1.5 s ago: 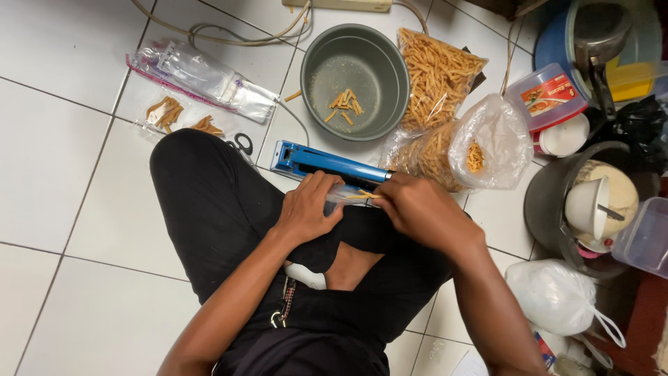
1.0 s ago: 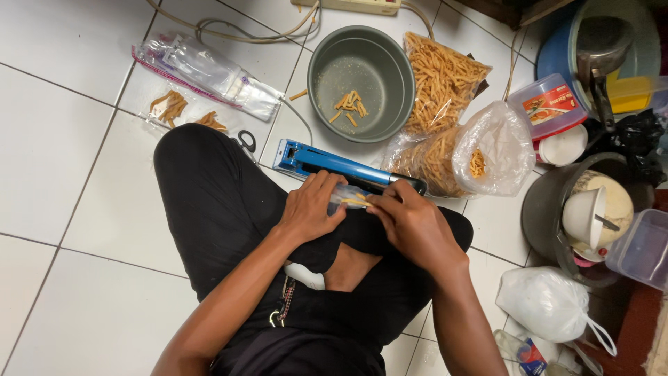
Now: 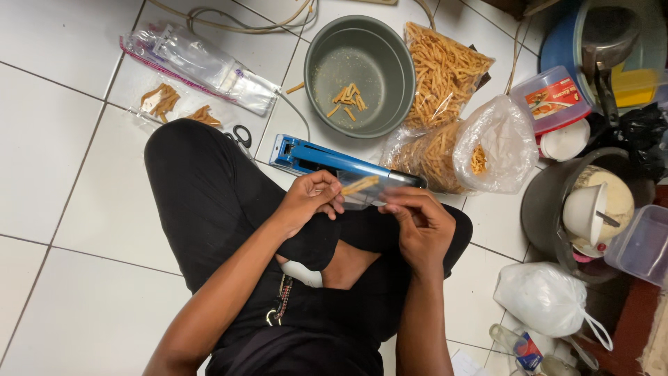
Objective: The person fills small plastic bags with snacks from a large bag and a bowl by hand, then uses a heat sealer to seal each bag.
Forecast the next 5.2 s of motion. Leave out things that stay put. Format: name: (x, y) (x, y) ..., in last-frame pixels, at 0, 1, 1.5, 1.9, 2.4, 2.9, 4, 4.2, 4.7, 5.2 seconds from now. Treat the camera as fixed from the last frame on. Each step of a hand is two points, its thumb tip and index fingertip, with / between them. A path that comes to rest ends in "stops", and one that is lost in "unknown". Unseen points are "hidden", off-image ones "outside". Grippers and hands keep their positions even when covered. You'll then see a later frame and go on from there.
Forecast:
small clear plastic bag: (362, 190) (339, 197) (338, 193) (337, 185) (339, 182) (336, 177) (342, 186) stops
pinch of orange snack sticks: hidden (360, 103) (356, 103) (368, 98) (361, 182) hidden hidden hidden hidden hidden
left hand: (338, 185)/(342, 189) (322, 168)/(329, 174) (321, 165)/(330, 171) (316, 162)/(323, 166) (313, 160)/(320, 164) (316, 162)/(324, 162) (323, 164)/(328, 165) stops
right hand: (385, 201)/(388, 201) (363, 111)/(369, 104) (358, 112)/(364, 108) (368, 106)/(376, 101) (366, 188)/(366, 184) (368, 177)/(359, 173) (357, 111)/(361, 105) (364, 105)/(371, 98) (360, 102)/(366, 101) (356, 107)/(361, 108)

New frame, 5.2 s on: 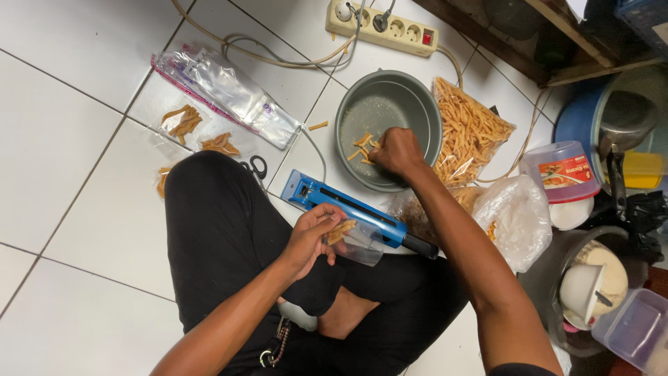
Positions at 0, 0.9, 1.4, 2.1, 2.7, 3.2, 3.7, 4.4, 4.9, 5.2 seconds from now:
small clear plastic bag: (354, 240) (354, 232) (352, 246) (350, 239) (348, 239) (348, 239) (349, 234) (349, 229) stops
pinch of orange snack sticks: (373, 145) (403, 230) (367, 254) hidden hidden hidden hidden hidden hidden hidden
pinch of orange snack sticks: hidden (366, 143) (366, 143) (366, 143) (370, 146) (364, 151) (376, 147) (366, 247) hidden hidden
left hand: (338, 214)/(343, 215) (335, 212)/(340, 213) (336, 219)/(341, 217) (337, 221)/(341, 216) (335, 220)/(339, 215) (337, 219)/(341, 216) (336, 218)/(340, 214) (333, 216)/(336, 206) stops
right hand: (376, 154)/(380, 155) (398, 235)/(403, 230) (375, 264)/(375, 255) (412, 184)/(411, 168) (370, 150)/(378, 148) (369, 159)/(377, 156) (381, 161)/(388, 152) (385, 254)/(382, 246) (359, 268)/(359, 238) (418, 180)/(410, 178)

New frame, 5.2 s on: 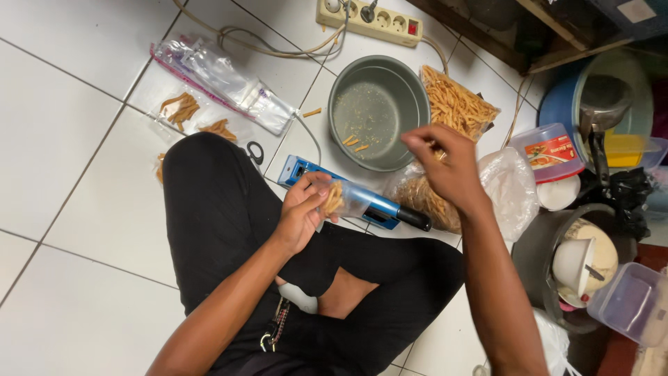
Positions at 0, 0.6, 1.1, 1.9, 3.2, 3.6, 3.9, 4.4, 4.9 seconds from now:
small clear plastic bag: (343, 200) (349, 205) (349, 203) (349, 201) (354, 229) (364, 240) (376, 241) (403, 234) (354, 197)
pinch of orange snack sticks: (355, 143) (349, 143) (349, 137) (393, 210) hidden hidden hidden hidden hidden
left hand: (326, 191)/(328, 178) (331, 193)/(333, 183) (330, 191)/(332, 182) (331, 191)/(328, 180) (363, 224)/(361, 226) (363, 222)/(365, 221) (376, 245)/(381, 247) (357, 232)/(358, 227) (343, 206)/(340, 205)
right hand: (407, 145)/(399, 143) (359, 143)/(356, 139) (356, 144)/(360, 136) (398, 221)/(405, 214) (379, 222)/(379, 216) (377, 237)/(384, 221) (405, 243)/(360, 260) (408, 245)/(402, 246) (360, 213)/(354, 217)

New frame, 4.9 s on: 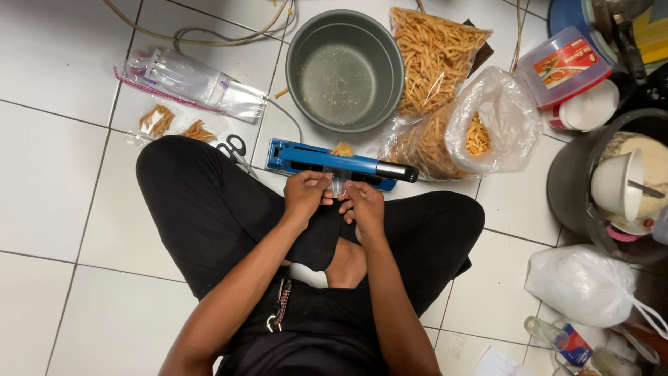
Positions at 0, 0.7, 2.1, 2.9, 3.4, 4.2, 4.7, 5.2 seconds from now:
small clear plastic bag: (339, 167) (338, 164) (333, 159) (334, 158) (334, 158) (333, 161) (337, 188) (355, 215)
left hand: (329, 178)/(328, 178) (328, 174)/(329, 178) (320, 176)/(325, 180) (322, 177)/(325, 180) (322, 177)/(325, 181) (321, 174)/(325, 177) (325, 181)/(334, 185) (363, 225)/(363, 221)
right hand: (349, 182)/(345, 188) (355, 186)/(347, 186) (379, 151)/(377, 155) (376, 152)/(375, 155) (420, 152)/(409, 152) (342, 176)/(338, 182) (354, 184)/(350, 183) (413, 200)/(395, 206)

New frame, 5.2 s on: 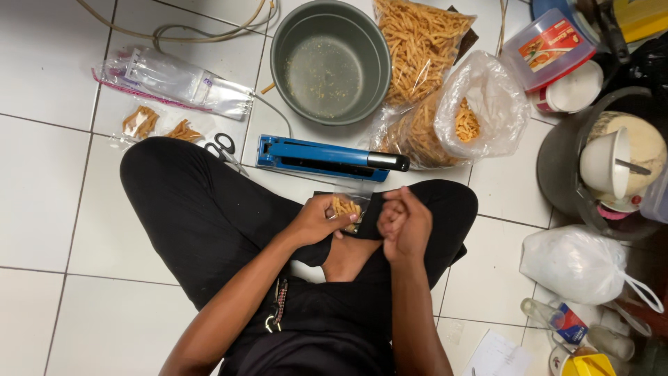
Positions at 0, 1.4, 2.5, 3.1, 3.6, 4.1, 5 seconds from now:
small clear plastic bag: (349, 207) (324, 180) (322, 180) (324, 178) (322, 178) (328, 184) (330, 184)
left hand: (357, 217)/(357, 212) (330, 182)/(325, 182) (329, 181)/(322, 180) (328, 183)/(321, 180) (326, 182)/(320, 182) (322, 174)/(316, 176) (316, 177)/(316, 174)
right hand: (405, 188)/(388, 195) (390, 117)/(388, 126) (369, 134)/(373, 141) (374, 129)/(376, 138) (403, 186)/(394, 181) (337, 169)/(334, 175) (340, 170)/(337, 172)

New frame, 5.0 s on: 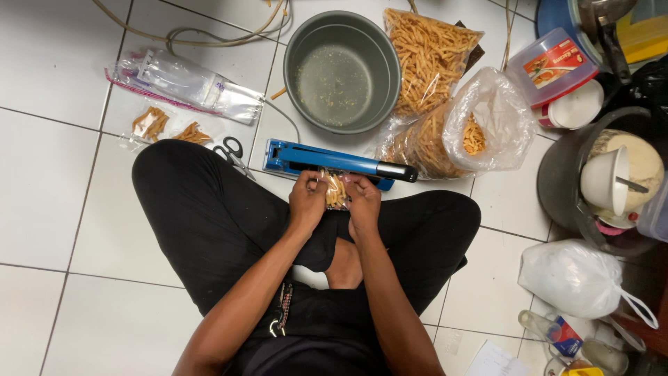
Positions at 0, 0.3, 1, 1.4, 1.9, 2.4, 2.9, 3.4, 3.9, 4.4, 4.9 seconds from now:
small clear plastic bag: (335, 190) (336, 196) (345, 217) (348, 220) (155, 120) (169, 130) stops
left hand: (322, 183)/(322, 180) (325, 184)/(326, 183) (343, 199)/(344, 196) (342, 204)/(347, 203) (120, 107)/(127, 104) (132, 108)/(113, 120) (243, 75)/(242, 74) (256, 84)/(253, 85) stops
right hand: (347, 177)/(343, 179) (350, 186)/(346, 186) (352, 199)/(354, 196) (366, 206)/(366, 205) (449, 193)/(434, 199) (472, 144)/(466, 118) (462, 140)/(463, 133) (464, 138)/(466, 140) (468, 143)/(465, 143) (452, 148)/(455, 131) (460, 145)/(461, 136)

